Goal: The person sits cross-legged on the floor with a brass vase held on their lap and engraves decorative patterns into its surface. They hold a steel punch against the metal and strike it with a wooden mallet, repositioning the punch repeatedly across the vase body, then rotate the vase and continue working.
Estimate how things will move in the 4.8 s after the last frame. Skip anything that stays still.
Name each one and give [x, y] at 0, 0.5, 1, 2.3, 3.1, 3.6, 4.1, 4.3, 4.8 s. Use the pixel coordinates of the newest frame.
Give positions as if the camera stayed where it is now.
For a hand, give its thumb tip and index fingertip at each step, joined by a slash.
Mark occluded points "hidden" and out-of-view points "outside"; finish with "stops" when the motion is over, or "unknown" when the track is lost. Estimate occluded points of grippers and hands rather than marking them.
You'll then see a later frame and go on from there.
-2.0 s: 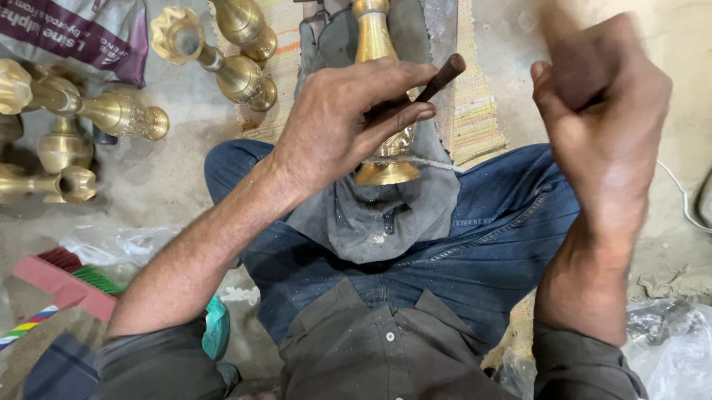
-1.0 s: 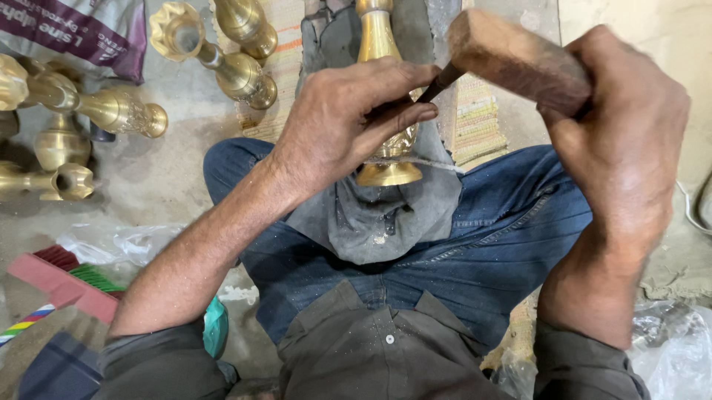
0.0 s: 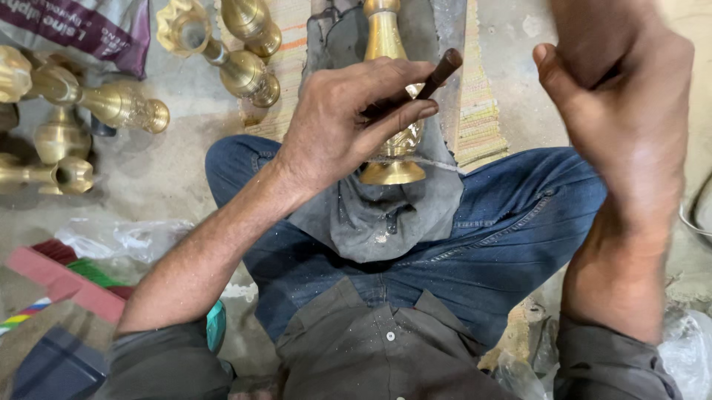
steel engraving punch: [425, 91] [420, 90] [411, 90] [393, 84] [384, 90] [379, 94] [377, 94] [377, 97] [373, 99]
wooden mallet: [590, 33] [586, 24] [503, 33] [533, 12] [419, 17] [425, 22] [431, 27] [422, 30] [409, 33]
left hand: [428, 117]/[430, 73] [426, 111]/[426, 70] [417, 107]/[412, 75] [404, 104]/[395, 69] [398, 103]/[382, 71] [394, 106]/[379, 77] [392, 103]/[373, 74] [392, 106]/[374, 82] [389, 108]/[371, 89]
right hand: [543, 69]/[583, 64] [546, 66]/[578, 46] [545, 47]/[559, 35] [538, 15]/[550, 18] [529, 17]/[544, 16] [524, 20]/[539, 19] [522, 20]/[537, 18] [519, 20]/[537, 18] [513, 21]/[530, 19]

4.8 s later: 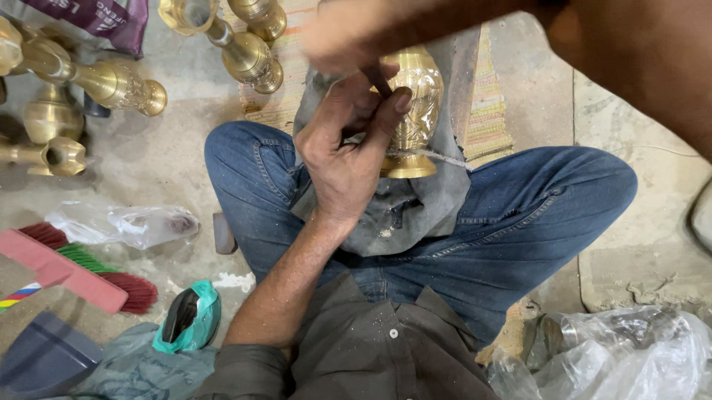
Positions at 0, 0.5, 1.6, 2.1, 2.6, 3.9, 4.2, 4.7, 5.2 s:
steel engraving punch: [384, 89] [379, 88] [377, 90] [377, 95] [377, 94] [367, 98] [362, 97] [360, 100] [362, 104]
wooden mallet: [423, 22] [405, 23] [403, 31] [416, 36] [409, 12] [379, 43] [352, 36] [303, 21] [353, 56]
left hand: [400, 99]/[383, 78] [396, 104]/[377, 89] [394, 103]/[375, 79] [393, 104]/[376, 91] [396, 108]/[379, 112] [382, 106]/[369, 82] [380, 107]/[367, 97] [374, 110]/[360, 98] [380, 107]/[364, 110]
right hand: [531, 14]/[548, 13] [523, 16]/[542, 15] [508, 23]/[529, 22] [508, 20]/[517, 12] [532, 26]/[540, 19] [512, 36]/[515, 27] [509, 38]/[511, 29] [506, 42]/[506, 29] [504, 42]/[503, 29]

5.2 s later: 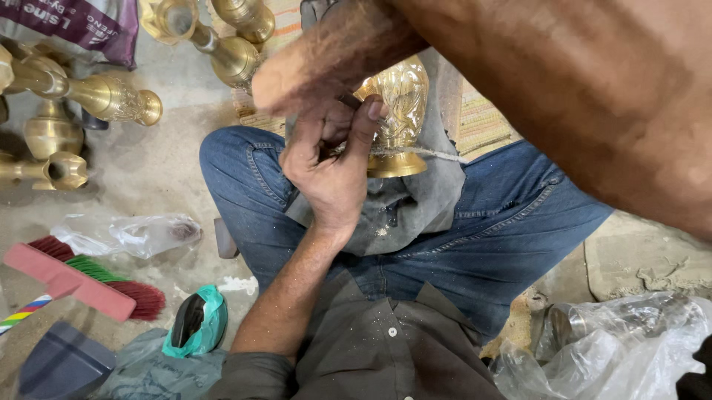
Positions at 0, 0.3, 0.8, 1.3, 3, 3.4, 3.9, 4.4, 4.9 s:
steel engraving punch: [350, 102] [346, 97] [348, 100] [347, 103] [362, 92] [388, 99] [403, 98] [343, 79] outside
wooden mallet: [339, 53] [301, 39] [291, 20] [329, 63] [377, 14] [426, 32] [464, 11] outside outside
left hand: [369, 104]/[352, 108] [364, 104]/[350, 102] [368, 108]/[349, 99] [363, 109]/[351, 96] [380, 109]/[362, 95] [400, 123]/[391, 96] [408, 125]/[400, 82] [370, 91]/[355, 69] [390, 21]/outside
right hand: [492, 30]/[489, 16] [493, 31]/[488, 18] [490, 36]/[483, 23] [492, 40]/[483, 26] [502, 25]/outside [500, 25]/outside [520, 41]/[513, 7] [501, 27]/outside outside

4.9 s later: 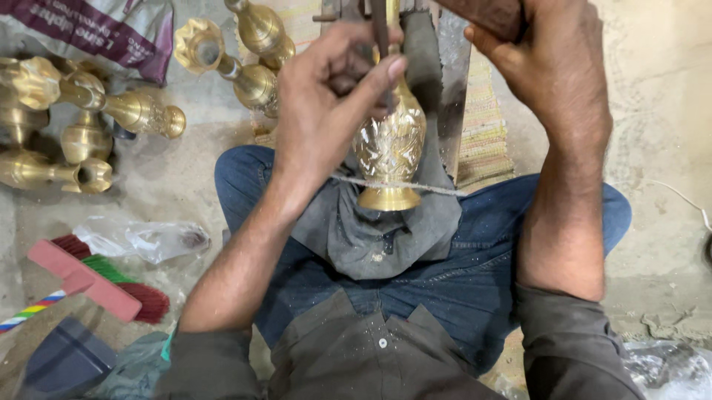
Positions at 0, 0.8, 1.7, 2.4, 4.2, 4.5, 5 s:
steel engraving punch: [383, 44] [387, 95] [398, 91] [385, 87] [395, 56] stops
wooden mallet: [489, 13] [499, 29] [512, 25] [455, 23] [516, 5] outside outside
left hand: [395, 64]/[392, 34] [393, 119]/[386, 77] [406, 117]/[396, 96] [398, 110]/[390, 71] [407, 74]/[398, 40] stops
right hand: [474, 36]/[509, 15] [455, 45]/[467, 38] [485, 44]/[517, 53] [504, 38]/[536, 44] [478, 4]/outside [464, 26]/[491, 16] [465, 14]/[486, 8]

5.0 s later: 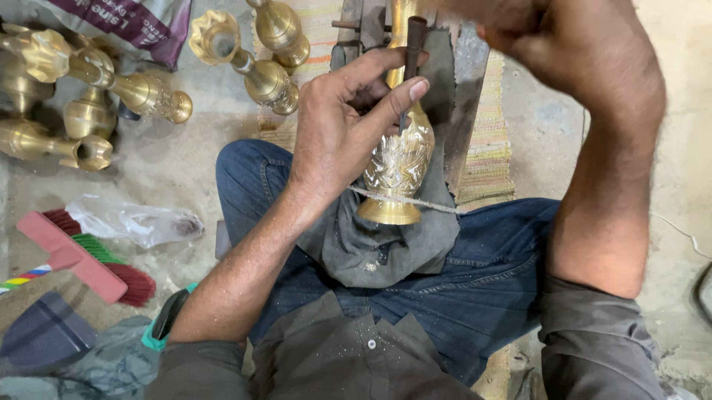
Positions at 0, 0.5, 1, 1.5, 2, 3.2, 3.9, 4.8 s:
steel engraving punch: [409, 71] [409, 72] [410, 72] [412, 74] [412, 74] [409, 66] [405, 77] [413, 89]
wooden mallet: [489, 11] [528, 9] [467, 19] [513, 17] [513, 62] [498, 25] [519, 14] [549, 23]
left hand: [420, 89]/[418, 54] [420, 89]/[420, 52] [418, 93]/[416, 57] [421, 95]/[424, 56] [421, 93]/[426, 52] [417, 86]/[415, 54] [415, 96]/[416, 57] [417, 116]/[412, 82]
right hand: [484, 35]/[504, 32] [487, 17]/[506, 23] [489, 26]/[509, 35] [477, 15]/[497, 29] [484, 19]/[497, 28] [481, 30]/[497, 24] [485, 27]/[527, 39] [511, 37]/[553, 45]

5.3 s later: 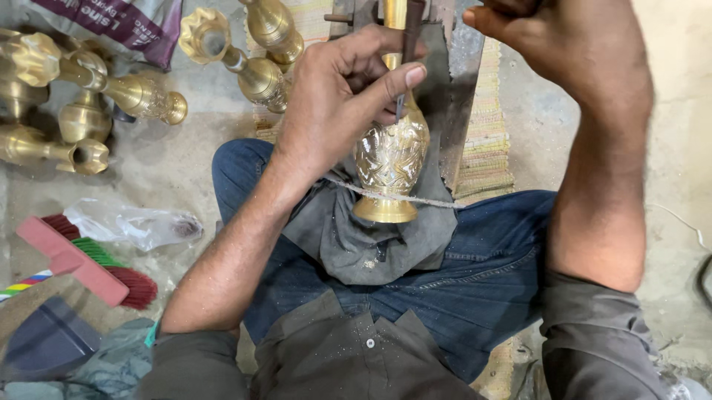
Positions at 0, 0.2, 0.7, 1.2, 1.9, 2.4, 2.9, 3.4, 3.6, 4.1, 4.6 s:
steel engraving punch: [407, 56] [408, 59] [407, 59] [405, 62] [400, 59] [398, 63] [399, 62] [398, 64] [398, 64] [371, 57] [343, 34]
wooden mallet: [512, 6] [513, 8] [479, 12] [484, 12] [481, 9] [503, 13] [476, 12] [477, 15] [478, 17] [480, 21] [430, 81]
left hand: [414, 72]/[415, 46] [417, 75]/[419, 47] [419, 74]/[421, 48] [416, 77]/[420, 47] [407, 73]/[415, 46] [405, 78]/[416, 52] [404, 79]/[417, 53] [403, 79]/[417, 49] [403, 79]/[418, 49] [366, 59]/[373, 28] [342, 42]/[349, 20]
right hand: [478, 19]/[524, 27] [486, 20]/[519, 19] [459, 39]/[480, 22] [471, 27]/[490, 19] [488, 23]/[516, 13] [489, 20]/[519, 24] [478, 18]/[495, 22] [476, 20]/[498, 16] [483, 22]/[505, 21] [452, 52]/outside [421, 150]/[409, 58]

